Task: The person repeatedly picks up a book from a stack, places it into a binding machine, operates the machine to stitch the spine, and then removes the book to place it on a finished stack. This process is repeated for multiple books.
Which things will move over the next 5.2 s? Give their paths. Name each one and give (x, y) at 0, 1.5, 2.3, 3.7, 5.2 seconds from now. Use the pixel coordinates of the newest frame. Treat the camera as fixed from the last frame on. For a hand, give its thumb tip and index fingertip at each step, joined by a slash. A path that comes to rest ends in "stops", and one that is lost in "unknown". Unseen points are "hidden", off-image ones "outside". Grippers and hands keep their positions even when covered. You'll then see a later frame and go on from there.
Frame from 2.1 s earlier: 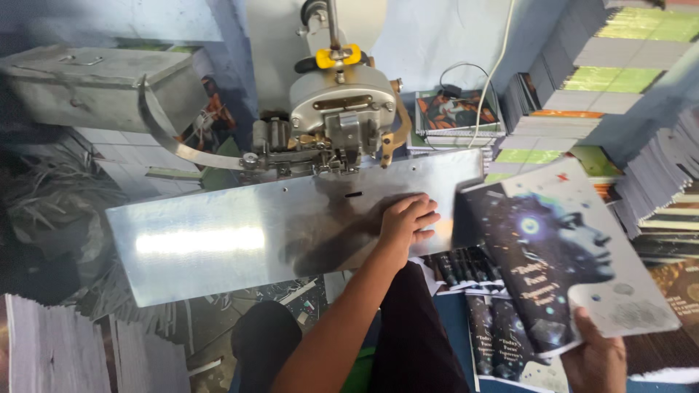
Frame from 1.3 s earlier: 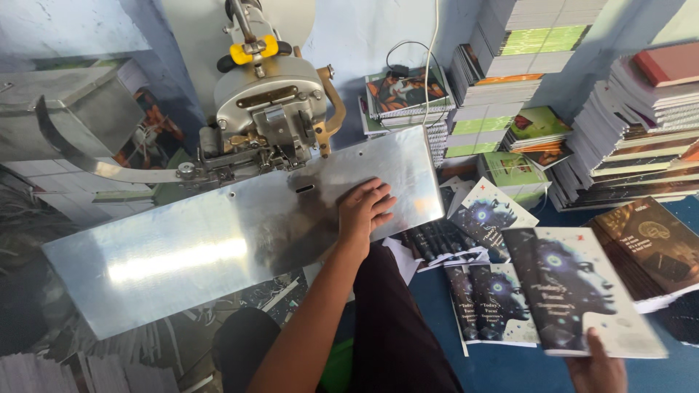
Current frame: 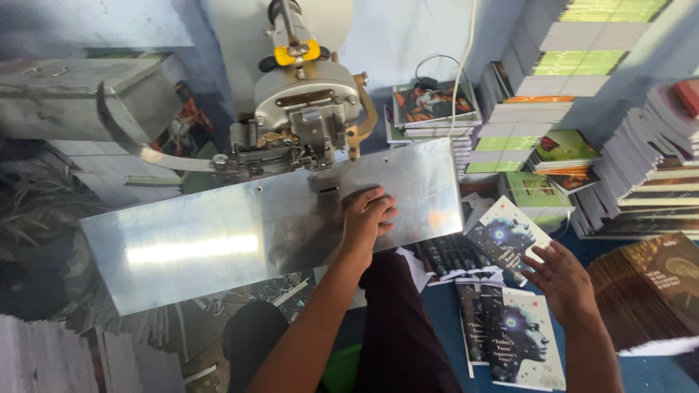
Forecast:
left hand: (385, 201)/(384, 192) (232, 231)/(226, 215) (153, 266)/(140, 255) outside outside
right hand: (552, 251)/(552, 245) (255, 237)/(232, 217) (201, 241)/(193, 201) (201, 248)/(191, 209) (146, 304)/(147, 267)

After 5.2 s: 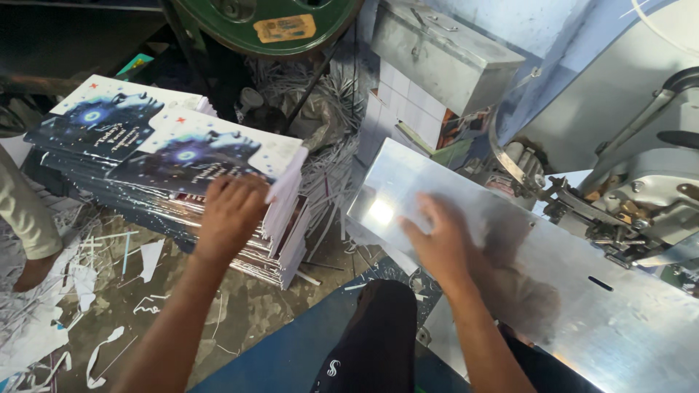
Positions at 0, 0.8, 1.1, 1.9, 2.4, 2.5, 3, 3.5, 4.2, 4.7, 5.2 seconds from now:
notebook with blue face cover: (208, 156) (256, 198) (270, 204) (285, 208) (292, 207) (295, 209) (355, 177) (392, 164) (422, 198) (430, 201) (431, 201)
left hand: (265, 201)/(262, 191) (310, 247)/(308, 222) (293, 200)/(286, 185) (287, 179)/(279, 161) (293, 182)/(291, 149) (289, 178)/(280, 135) (232, 160)/(264, 133) (327, 129)/(331, 98) (383, 144)/(381, 124) (394, 144)/(378, 122) (392, 146)/(377, 123)
right hand: (403, 222)/(419, 198) (317, 220)/(309, 223) (329, 231)/(325, 214) (336, 230)/(354, 204) (343, 247)/(332, 241) (352, 252)/(344, 242) (425, 231)/(412, 230) (473, 187)/(458, 194) (492, 200)/(478, 212) (491, 209)/(482, 229) (489, 210)/(482, 235)

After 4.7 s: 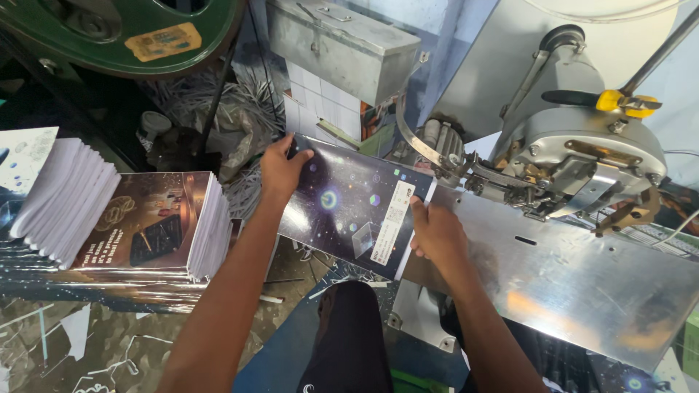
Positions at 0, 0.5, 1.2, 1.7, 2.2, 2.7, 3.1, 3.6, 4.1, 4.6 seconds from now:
notebook with blue face cover: (352, 206) (352, 207) (382, 220) (411, 225) (441, 237) (448, 240) (460, 244) (467, 247) stops
left hand: (311, 152)/(290, 132) (310, 154)/(289, 133) (342, 162)/(332, 137) (372, 168)/(364, 145) (402, 177)/(392, 153) (410, 180)/(401, 155) (419, 183)/(410, 159) (426, 186)/(418, 160) (426, 190)/(417, 161) (429, 192)/(419, 167)
right hand: (414, 199)/(412, 220) (412, 201)/(412, 226) (446, 211)/(451, 238) (486, 219)/(486, 234) (520, 231)/(523, 246) (529, 236)/(563, 242) (566, 227)/(570, 217) (559, 229)/(572, 213) (561, 233)/(566, 216) (563, 237)/(568, 216)

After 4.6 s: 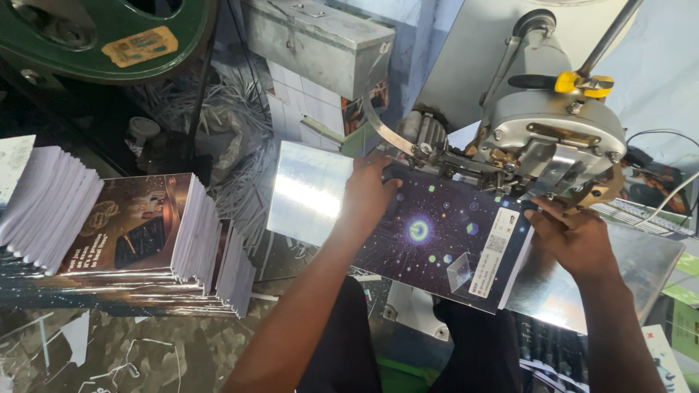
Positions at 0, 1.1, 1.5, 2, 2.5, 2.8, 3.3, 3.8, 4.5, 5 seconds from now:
notebook with blue face cover: (440, 237) (466, 245) (485, 249) (492, 252) (505, 253) (529, 262) (553, 268) (564, 269) (562, 272) (616, 280)
left hand: (398, 184)/(387, 159) (420, 195)/(410, 165) (437, 200)/(427, 168) (442, 203)/(433, 171) (439, 218)/(442, 191) (458, 223)/(461, 196) (482, 231)/(484, 202) (494, 231)/(498, 203) (491, 238)/(496, 208) (541, 292)/(536, 262)
right hand: (531, 220)/(535, 199) (561, 226)/(564, 210) (581, 231)/(586, 212) (588, 231)/(592, 211) (591, 226)/(599, 217) (525, 216)/(540, 204) (527, 226)/(548, 201) (541, 228)/(559, 205) (565, 256)/(570, 213) (635, 269)/(640, 222)

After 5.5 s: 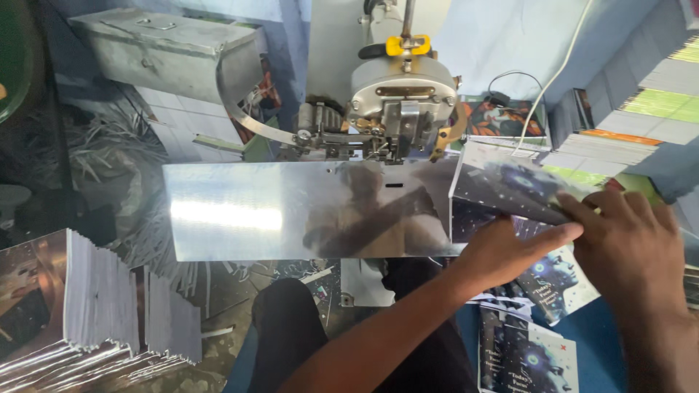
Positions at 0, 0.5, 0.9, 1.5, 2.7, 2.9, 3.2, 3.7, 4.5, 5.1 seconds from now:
notebook with blue face cover: (524, 202) (620, 214) (617, 243) (684, 315) (541, 356) (541, 356) (541, 356) (541, 356) hidden hidden
left hand: (571, 236)/(556, 223) (576, 233)/(578, 233) (551, 226)/(556, 225) (538, 228)/(531, 215) (446, 200)/(443, 188) (430, 198)/(429, 186) (407, 198)/(403, 182) (351, 197)/(340, 177) (263, 210)/(250, 189) outside
right hand: (582, 223)/(567, 201) (579, 304)/(614, 260) (636, 321)/(610, 306) outside (617, 313)/(628, 319) (593, 254)/(613, 246) (502, 211)/(521, 186) (406, 207)/(407, 183) (339, 203)/(342, 169) (337, 207)/(340, 173)

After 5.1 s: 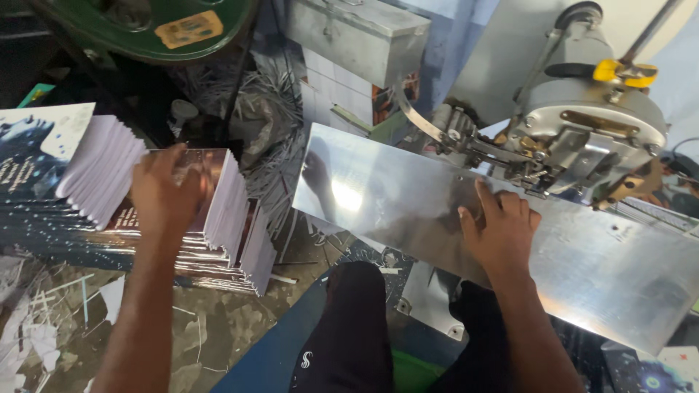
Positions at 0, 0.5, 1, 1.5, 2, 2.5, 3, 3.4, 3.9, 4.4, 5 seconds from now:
notebook with blue face cover: (29, 151) (29, 151) (29, 151) (18, 162) (26, 166) (65, 184) (139, 205) (193, 219) (216, 217) (237, 214) (240, 219)
left hand: (191, 166)/(182, 147) (99, 190)/(60, 164) (102, 202)/(56, 174) (96, 202)/(85, 175) (93, 208)/(77, 183) (146, 211)/(138, 193) (210, 230)/(210, 213) (256, 259)/(247, 230) (226, 186)/(204, 159) (236, 189)/(220, 166) (227, 190)/(212, 163)
right hand: (461, 213)/(479, 183) (460, 215)/(477, 186) (462, 217)/(480, 193) (464, 216)/(483, 192) (466, 220)/(484, 197) (443, 211)/(454, 189) (285, 217)/(286, 210) (265, 228)/(261, 221) (279, 228)/(280, 205) (294, 226)/(299, 200) (303, 237)/(297, 227)

